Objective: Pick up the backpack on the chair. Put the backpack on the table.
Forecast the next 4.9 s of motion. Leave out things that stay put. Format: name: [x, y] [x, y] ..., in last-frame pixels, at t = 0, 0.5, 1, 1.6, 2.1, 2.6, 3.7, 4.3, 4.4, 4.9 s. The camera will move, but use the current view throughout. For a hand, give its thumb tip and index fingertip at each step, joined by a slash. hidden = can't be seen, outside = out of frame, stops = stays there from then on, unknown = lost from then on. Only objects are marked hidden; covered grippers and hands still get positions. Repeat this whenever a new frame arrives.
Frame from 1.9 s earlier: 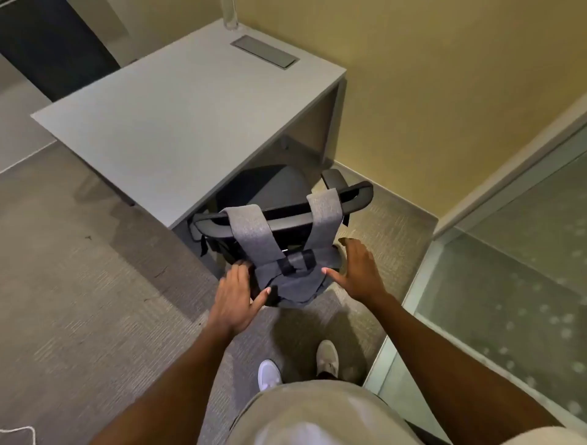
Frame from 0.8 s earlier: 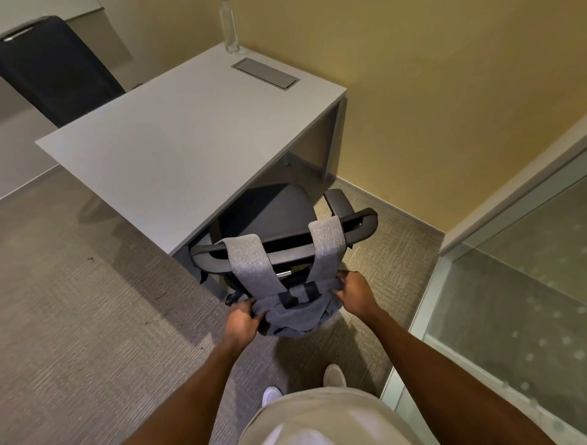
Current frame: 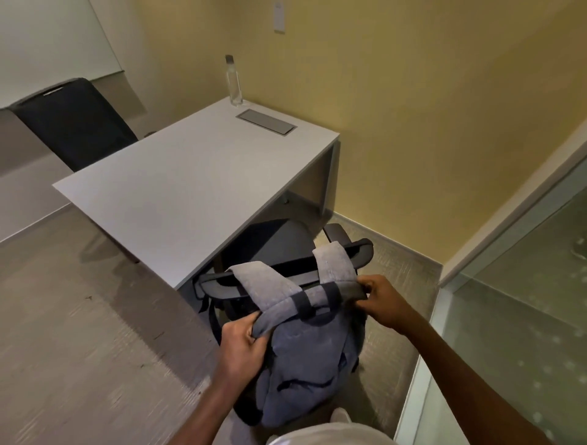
gray backpack: [303, 353] [322, 340] [331, 357] [280, 393] [248, 407] [275, 415] [499, 223] [470, 106] [456, 99] [373, 75]
left hand: [268, 324]/[267, 334] [294, 315]/[290, 325] [299, 336]/[299, 342] [257, 371]/[258, 377] [225, 386]/[218, 399] [260, 375]/[265, 376] [491, 148]/[475, 168] [450, 66]/[450, 72] [436, 55]/[435, 62] [345, 38]/[344, 38]
right hand: [352, 305]/[344, 298] [358, 248]/[357, 255] [376, 284]/[384, 294] [270, 280]/[274, 273] [204, 312]/[202, 305] [311, 329]/[308, 323] [581, 171]/[583, 169] [498, 79]/[499, 77] [480, 70]/[481, 70] [388, 49]/[389, 50]

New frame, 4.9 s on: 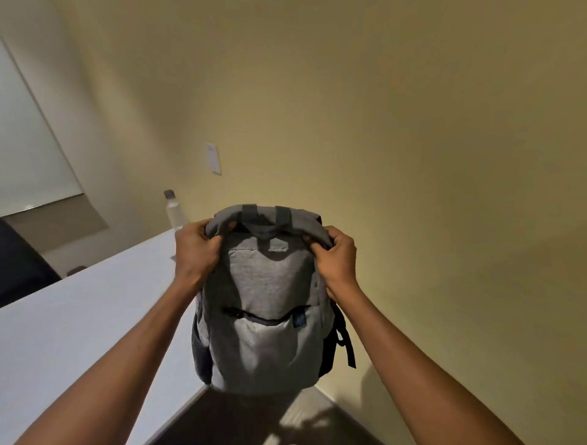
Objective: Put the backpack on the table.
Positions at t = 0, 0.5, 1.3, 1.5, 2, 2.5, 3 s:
gray backpack: [266, 303] [240, 239] [240, 228] [242, 229] [246, 226] [248, 227] [253, 240]
left hand: [225, 230]/[227, 226] [229, 198]/[225, 205] [236, 196]/[233, 200] [233, 198]/[233, 202] [236, 194]/[237, 198] [233, 206]/[223, 202] [224, 281]/[208, 268]
right hand: [309, 242]/[309, 243] [270, 222]/[273, 224] [269, 211]/[272, 212] [270, 212]/[273, 212] [272, 206]/[279, 205] [270, 217]/[285, 207] [277, 288]/[293, 264]

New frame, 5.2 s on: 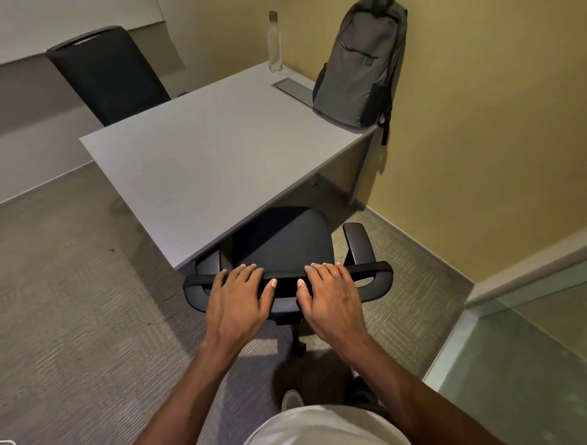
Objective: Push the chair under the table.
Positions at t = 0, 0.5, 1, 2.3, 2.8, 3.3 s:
black office chair with armrests: [286, 275] [291, 262] [309, 235] [348, 174] [339, 160] [341, 157]
left hand: [271, 280]/[261, 273] [277, 265]/[272, 273] [298, 220]/[289, 236] [338, 155]/[327, 172] [325, 140]/[316, 158] [328, 134]/[318, 151]
right hand: [302, 280]/[309, 271] [312, 264]/[315, 261] [332, 221]/[332, 223] [362, 143]/[355, 144] [350, 128]/[344, 131] [350, 125]/[343, 125]

